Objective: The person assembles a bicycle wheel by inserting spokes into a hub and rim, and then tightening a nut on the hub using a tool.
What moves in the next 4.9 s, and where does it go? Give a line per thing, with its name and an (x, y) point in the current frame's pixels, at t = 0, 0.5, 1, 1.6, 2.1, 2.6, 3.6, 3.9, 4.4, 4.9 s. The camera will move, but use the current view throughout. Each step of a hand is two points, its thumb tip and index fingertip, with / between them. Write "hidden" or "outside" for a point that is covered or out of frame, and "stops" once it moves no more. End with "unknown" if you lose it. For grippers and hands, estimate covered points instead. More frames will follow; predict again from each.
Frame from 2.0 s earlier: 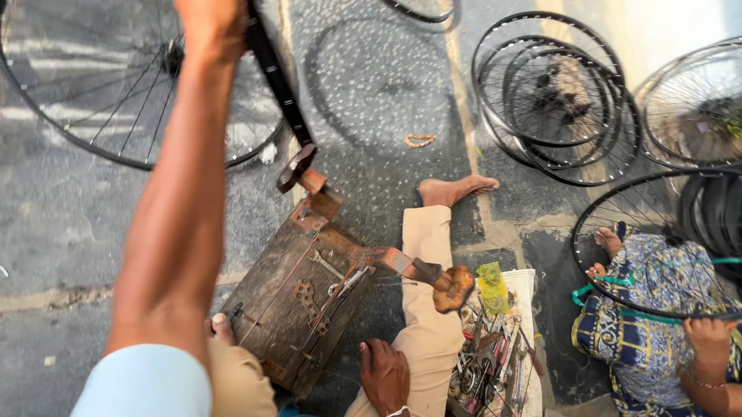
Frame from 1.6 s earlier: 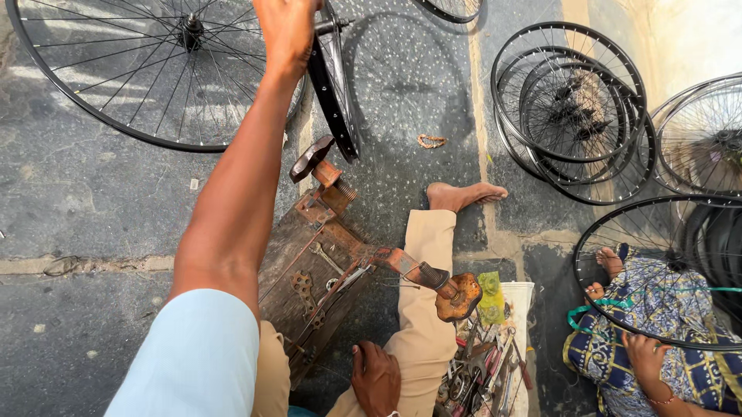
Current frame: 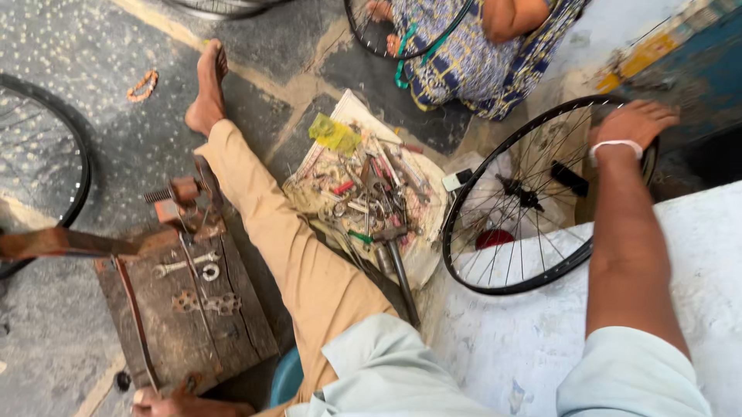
black spoked bicycle wheel: (527, 195) (505, 185) outside hidden hidden hidden outside outside (18, 221) (29, 248)
left hand: (15, 357)/outside (210, 254)/(187, 235) outside unknown
right hand: (592, 111)/(645, 86) (569, 96)/(585, 91) unknown

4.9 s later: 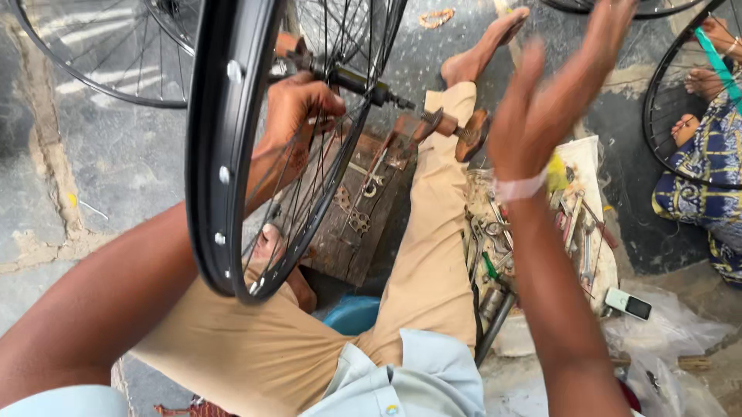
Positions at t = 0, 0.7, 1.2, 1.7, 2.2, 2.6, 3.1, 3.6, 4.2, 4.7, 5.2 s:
black spoked bicycle wheel: (342, 79) (357, 82) (362, 85) (363, 77) (361, 75) (362, 79) (361, 80) (359, 84) (363, 78) (356, 73) (356, 73)
left hand: (330, 100)/(331, 94) (339, 104)/(339, 99) (344, 104)/(344, 99) (350, 97)/(348, 91) (348, 95)/(346, 94) (346, 99)/(341, 93) (344, 98)/(339, 94) (345, 99)/(343, 98) (334, 78)/(339, 79) (317, 75)/(323, 28) unknown
right hand: (516, 88)/(582, 55) (389, 239)/(392, 233) (431, 218)/(436, 207) (478, 153)/(492, 93) (494, 135)/(504, 106) (490, 143)/(501, 96) (486, 149)/(504, 97) (501, 128)/(484, 109) (503, 121)/(489, 118) (413, 111)/(431, 71) (475, 38)/(476, 39)

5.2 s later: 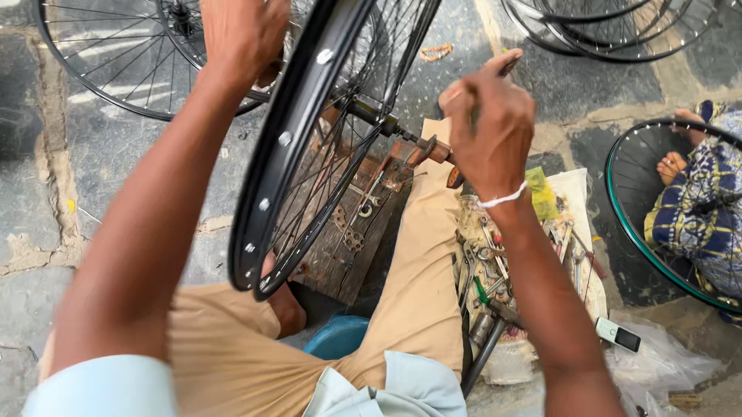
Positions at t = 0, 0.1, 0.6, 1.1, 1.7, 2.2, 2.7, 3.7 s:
rusty orange screw knob: (459, 170) (461, 165) (477, 163) (466, 158) (459, 163) (455, 155) (450, 154) (450, 166)
dark brown screw knob: (268, 52) (267, 52) (280, 52) (266, 59) (266, 69) (269, 65) (264, 72) hidden
right hand: (473, 85)/(474, 86) (464, 113)/(471, 112) (465, 151)/(478, 130) (438, 161)/(453, 132) (432, 163)/(447, 143) stops

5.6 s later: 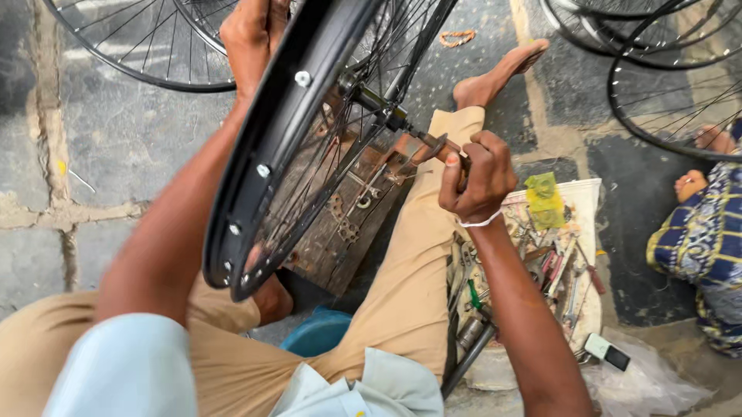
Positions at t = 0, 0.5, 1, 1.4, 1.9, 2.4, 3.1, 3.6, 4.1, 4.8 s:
black spoked bicycle wheel: (371, 101) (371, 101) (371, 101) (375, 87) (369, 95) (362, 87) (376, 102) (376, 116) (374, 121) (372, 124)
round metal spoke key: (363, 200) (363, 200) (363, 200) (367, 199) (363, 216) (376, 230) (337, 248) (321, 208) (334, 230) (323, 205)
left hand: outside/(278, 1) (293, 3)/(291, 13) unknown
right hand: (458, 156)/(468, 147) (450, 153)/(465, 149) (408, 185)/(400, 185) (360, 213)/(366, 199) (360, 211)/(367, 212) (377, 210)/(375, 215) (328, 245)/(348, 220) (299, 227)/(318, 191) (320, 248)/(322, 233) (307, 227)/(310, 201)

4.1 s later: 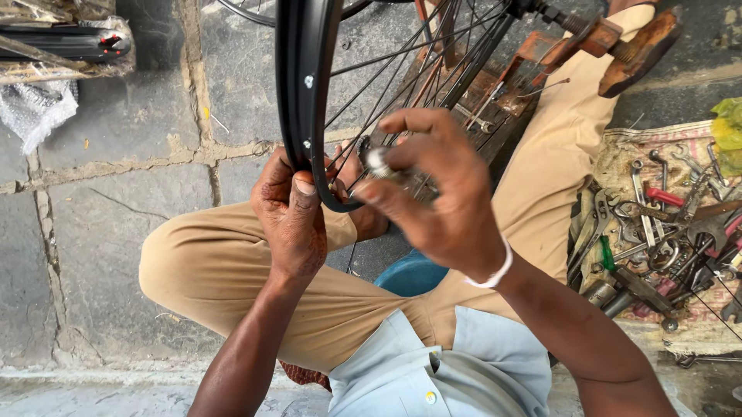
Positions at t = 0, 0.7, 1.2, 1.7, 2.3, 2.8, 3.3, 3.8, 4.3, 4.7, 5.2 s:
black spoked bicycle wheel: (475, 12) (472, 18) (474, 15) (487, 16) (489, 22) (467, 31) (452, 35) (457, 37) (457, 39) (461, 29) (479, 20)
round metal spoke key: (380, 162) (368, 129) (338, 157) (352, 179) (355, 157) (379, 152) (334, 164) (334, 159) (340, 161) (400, 107) (349, 156)
left hand: (301, 181)/(316, 163) (308, 180)/(323, 167) (306, 181)/(316, 165) (317, 180)/(299, 128) (315, 177)/(336, 146) (293, 176)/(306, 154) (296, 191)/(303, 169) (289, 189)/(305, 167) (300, 186)/(294, 162) (296, 183)/(306, 159) (312, 181)/(325, 159)
right hand: (372, 185)/(381, 166) (366, 158)/(362, 124) (348, 184)/(335, 146) (349, 166)/(362, 149) (344, 164)/(369, 157) (364, 177)/(377, 148) (357, 198)/(320, 126) (343, 188)/(331, 124) (347, 180)/(349, 160) (381, 143)/(397, 99) (355, 190)/(343, 138)

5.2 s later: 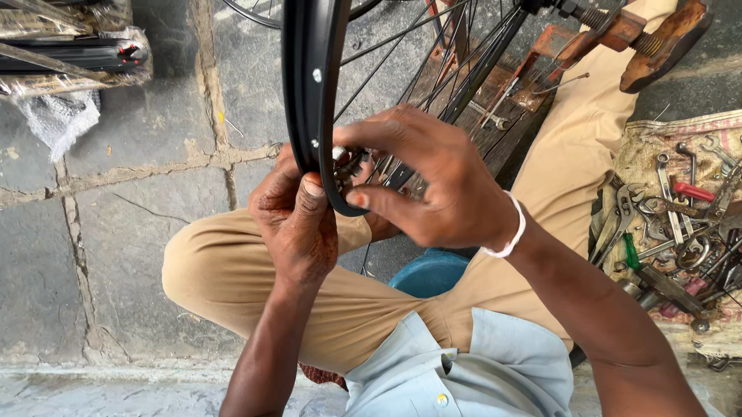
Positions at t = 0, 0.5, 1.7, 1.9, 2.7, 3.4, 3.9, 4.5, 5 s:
black spoked bicycle wheel: (481, 12) (489, 21) (493, 7) (486, 21) outside (501, 1) (498, 3) outside outside
round metal spoke key: (347, 158) (364, 161) (342, 162) (351, 158) (344, 160) (334, 168) (329, 174) (425, 150) (365, 131)
left hand: (314, 183)/(328, 160) (319, 174)/(335, 147) (307, 176)/(318, 157) (320, 182)/(335, 160) (309, 180)/(315, 160) (290, 208)/(295, 180) (288, 208)/(294, 175) (322, 204)/(328, 188) (330, 159)/(335, 146)
right hand: (356, 190)/(341, 139) (367, 167)/(376, 160) (347, 171)/(351, 165) (361, 190)/(363, 151) (352, 169)/(354, 150) (363, 176)/(336, 127) (339, 194)/(327, 159) (416, 182)/(439, 145) (380, 178)/(358, 111)

